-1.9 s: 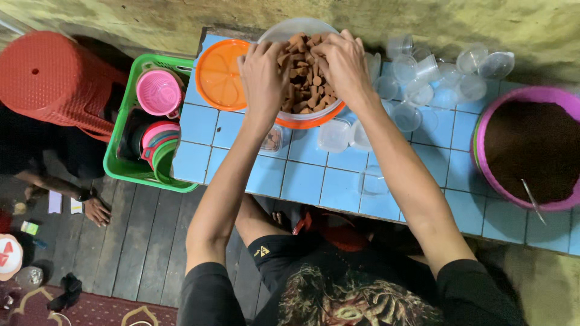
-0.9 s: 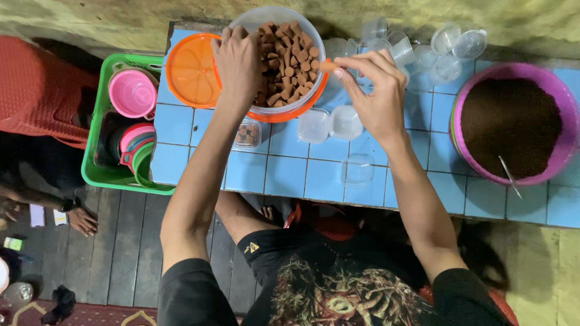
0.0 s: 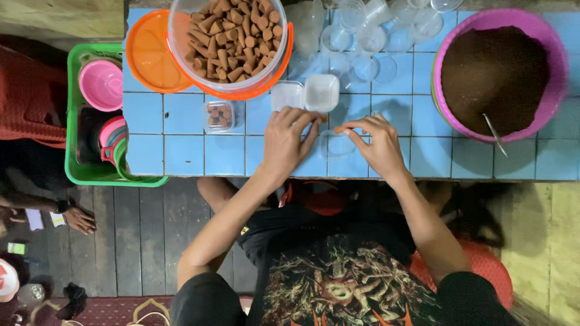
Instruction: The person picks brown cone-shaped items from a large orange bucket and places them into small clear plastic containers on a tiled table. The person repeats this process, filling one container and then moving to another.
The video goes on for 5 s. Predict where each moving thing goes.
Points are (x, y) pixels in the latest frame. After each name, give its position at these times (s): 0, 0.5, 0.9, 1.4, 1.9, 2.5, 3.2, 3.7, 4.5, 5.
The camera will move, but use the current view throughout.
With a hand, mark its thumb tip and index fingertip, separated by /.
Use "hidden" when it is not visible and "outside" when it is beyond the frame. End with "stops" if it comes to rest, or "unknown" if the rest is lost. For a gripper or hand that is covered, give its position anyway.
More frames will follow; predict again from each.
brown incense cone: (340, 129) (337, 140) (333, 140) stops
brown incense cone: (323, 118) (329, 139) stops
brown incense cone: hidden hidden hidden hidden hidden hidden (241, 11) (287, 54) (344, 138) (334, 138)
brown incense cone: hidden hidden hidden hidden hidden hidden hidden hidden (291, 86) (325, 140)
left hand: (319, 122)/(321, 119) (324, 144)/(325, 144) (327, 139)/(325, 141) (325, 145)/(325, 127) (308, 133)/(302, 117) (225, 80)/(221, 72) (196, 27)/(194, 23) (206, 28)/(198, 26) (291, 91)/(291, 89) (323, 144)/(322, 139)
right hand: (342, 131)/(340, 127) (339, 142)/(342, 140) (337, 142)/(339, 139) (336, 143)/(336, 136) (322, 108)/(320, 101) (230, 12)/(248, 21) (240, 15)/(242, 12) (283, 61)/(281, 52) (345, 138)/(345, 133) (344, 144)/(344, 142)

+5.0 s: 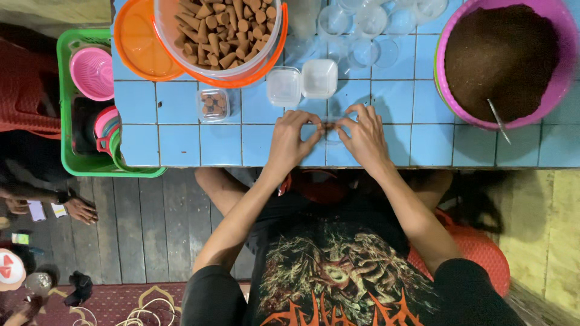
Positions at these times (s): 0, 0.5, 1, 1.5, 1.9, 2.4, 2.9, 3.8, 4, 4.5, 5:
brown incense cone: hidden hidden hidden hidden hidden hidden hidden (236, 40) (247, 50) (302, 82) (337, 129)
left hand: (320, 132)/(318, 126) (329, 139)/(329, 131) (329, 145)/(326, 118) (304, 135)/(300, 117) (299, 135)/(296, 120) (263, 117)/(257, 103) (199, 79)/(194, 69) (207, 38)/(193, 34) (209, 39)/(200, 35) (210, 40)/(207, 43) (219, 37)/(217, 14)
right hand: (341, 131)/(341, 129) (334, 137)/(333, 129) (336, 136)/(335, 133) (335, 135)/(337, 132) (340, 136)/(339, 128) (323, 109)/(321, 102) (239, 43)/(239, 43) (238, 47)/(237, 32) (248, 61)/(248, 32) (299, 91)/(298, 88) (341, 129)/(341, 123)

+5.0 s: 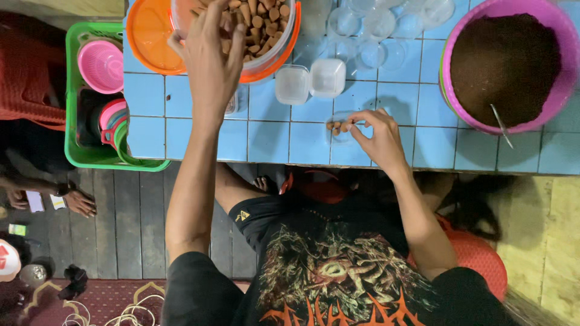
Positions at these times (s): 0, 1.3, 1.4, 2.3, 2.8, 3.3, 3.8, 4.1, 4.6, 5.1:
brown incense cone: (232, 20) (336, 131) (338, 131) (334, 136) (346, 132) stops
brown incense cone: hidden hidden hidden hidden hidden hidden hidden outside outside (301, 20)
left hand: (238, 28)/(237, 5) (342, 137)/(336, 125) (342, 142)/(333, 116) (343, 152)/(331, 116) (329, 137)/(318, 110) (266, 102)/(257, 89) (214, 57)/(213, 51) (205, 36)/(202, 27) (229, 24)/(225, 19) (242, 19)/(239, 16)
right hand: (350, 126)/(349, 120) (345, 129)/(343, 124) (346, 131)/(346, 125) (334, 135)/(336, 133) (354, 126)/(354, 122) (336, 93)/(332, 87) outside (233, 6)/(241, 2) outside (314, 22)/(312, 15)

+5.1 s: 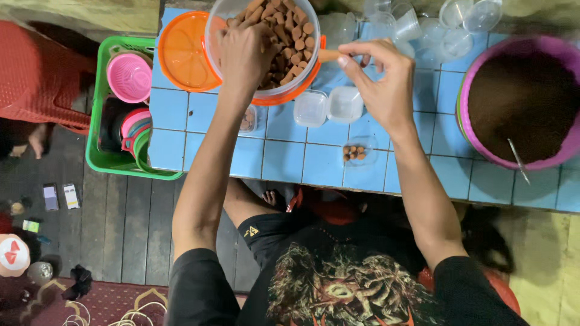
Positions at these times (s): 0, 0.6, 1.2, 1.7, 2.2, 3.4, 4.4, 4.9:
brown incense cone: (329, 55) (361, 149) (352, 163) (350, 163) hidden (349, 164) stops
brown incense cone: hidden (272, 44) (334, 102) (355, 138) (364, 157) (364, 153) (356, 160) (356, 160)
left hand: (269, 47)/(267, 44) (272, 31)/(276, 30) (327, 101)/(326, 102) (348, 139)/(350, 139) (357, 158)/(356, 157) (345, 166)/(344, 144) (288, 109)/(279, 98) (248, 63)/(238, 51)
right hand: (341, 59)/(339, 52) (367, 149)/(367, 146) (352, 168)/(352, 165) (349, 165)/(351, 163) (363, 162)/(363, 153) (360, 166)/(359, 164) (307, 53)/(303, 45) (282, 27)/(276, 11)

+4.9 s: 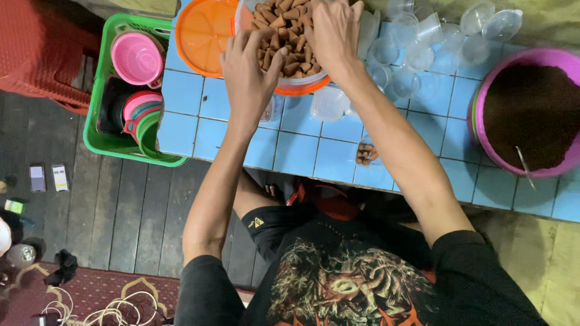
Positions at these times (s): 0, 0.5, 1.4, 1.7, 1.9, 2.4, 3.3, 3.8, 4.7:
brown incense cone: hidden (332, 50) (385, 156) (383, 155) (380, 157) (378, 162) hidden hidden (378, 165)
left hand: (284, 48)/(274, 35) (328, 59)/(326, 40) (369, 169)/(368, 150) (370, 169)/(371, 156) (372, 168)/(371, 153) (371, 166)/(370, 151) (361, 162)/(362, 145) (360, 163)/(359, 143) (363, 162)/(364, 158)
right hand: (313, 16)/outside (333, 51)/(336, 42) (390, 161)/(388, 156) (384, 163)/(385, 160) (383, 164)/(384, 161) (381, 165)/(382, 159) (367, 160)/(365, 156) (366, 159)/(366, 157) (387, 161)/(384, 155)

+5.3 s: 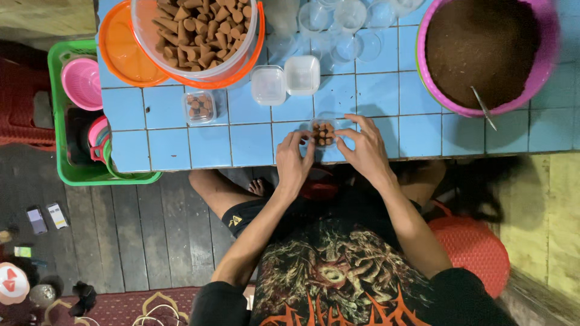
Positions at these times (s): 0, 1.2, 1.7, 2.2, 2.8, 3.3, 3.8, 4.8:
brown incense cone: hidden hidden hidden hidden hidden outside (233, 14) (330, 133)
left hand: (311, 141)/(312, 137) (307, 138)/(306, 129) (305, 139)/(302, 128) (242, 115)/(236, 105) (155, 45)/(154, 42) (160, 3)/outside outside (304, 127)/(299, 126)
right hand: (339, 138)/(337, 135) (330, 144)/(329, 142) (335, 144)/(333, 140) (311, 97)/(305, 93) outside outside (238, 15)/(239, 1) (333, 136)/(335, 130)

